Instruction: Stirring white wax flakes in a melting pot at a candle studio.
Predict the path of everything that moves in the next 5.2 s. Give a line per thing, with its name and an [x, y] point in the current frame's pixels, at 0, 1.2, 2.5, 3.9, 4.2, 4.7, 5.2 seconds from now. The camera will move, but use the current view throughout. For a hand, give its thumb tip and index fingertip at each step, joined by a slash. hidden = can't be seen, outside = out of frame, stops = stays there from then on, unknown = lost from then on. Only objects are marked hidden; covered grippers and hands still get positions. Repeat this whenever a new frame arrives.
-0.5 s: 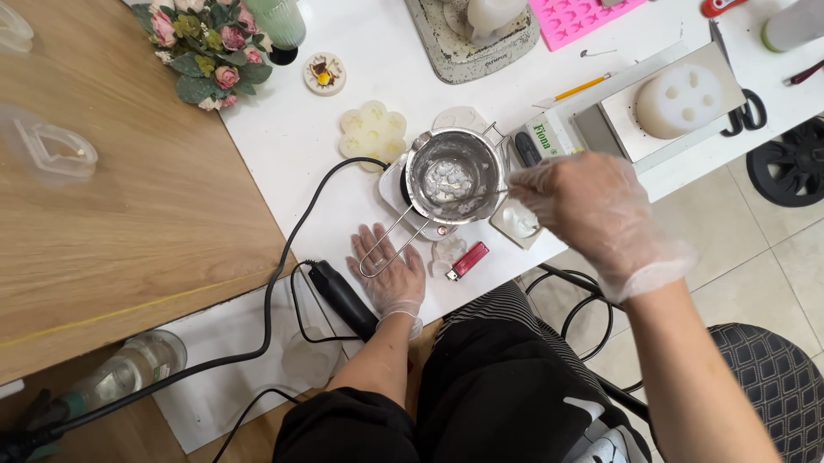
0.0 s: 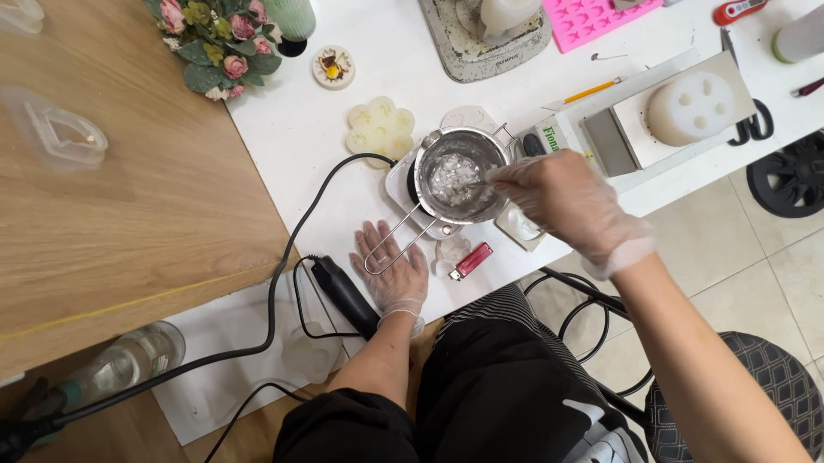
thin metal stirring spoon: [476, 184] [493, 167] [500, 166] [484, 169] [511, 176] [501, 189] [497, 190]
right hand: [501, 197]/[494, 184] [518, 180]/[510, 168] [528, 168]/[515, 165] [511, 190]/[502, 177] [532, 193]/[527, 177] [529, 205]/[518, 193] [527, 212]/[519, 194]

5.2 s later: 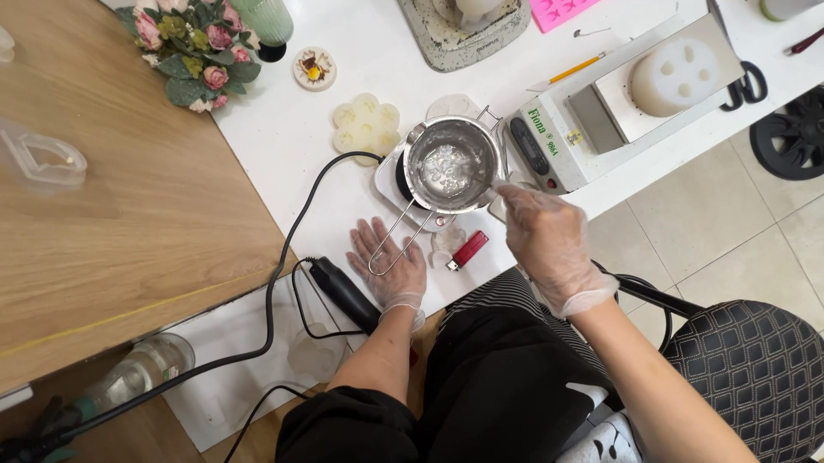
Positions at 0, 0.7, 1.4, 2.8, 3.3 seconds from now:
thin metal stirring spoon: [482, 183] [489, 172] [477, 137] [482, 149] [468, 118]
steel melting pot with wire handle: [452, 165] [452, 165] [452, 165] [440, 164] [434, 163]
left hand: [410, 240]/[372, 217] [412, 240]/[375, 217] [403, 243]/[367, 222] [364, 273]/[374, 264] [357, 271]/[377, 275]
right hand: [513, 203]/[503, 185] [515, 175]/[503, 166] [516, 140]/[500, 135] [500, 133]/[481, 141] [500, 113]/[472, 120]

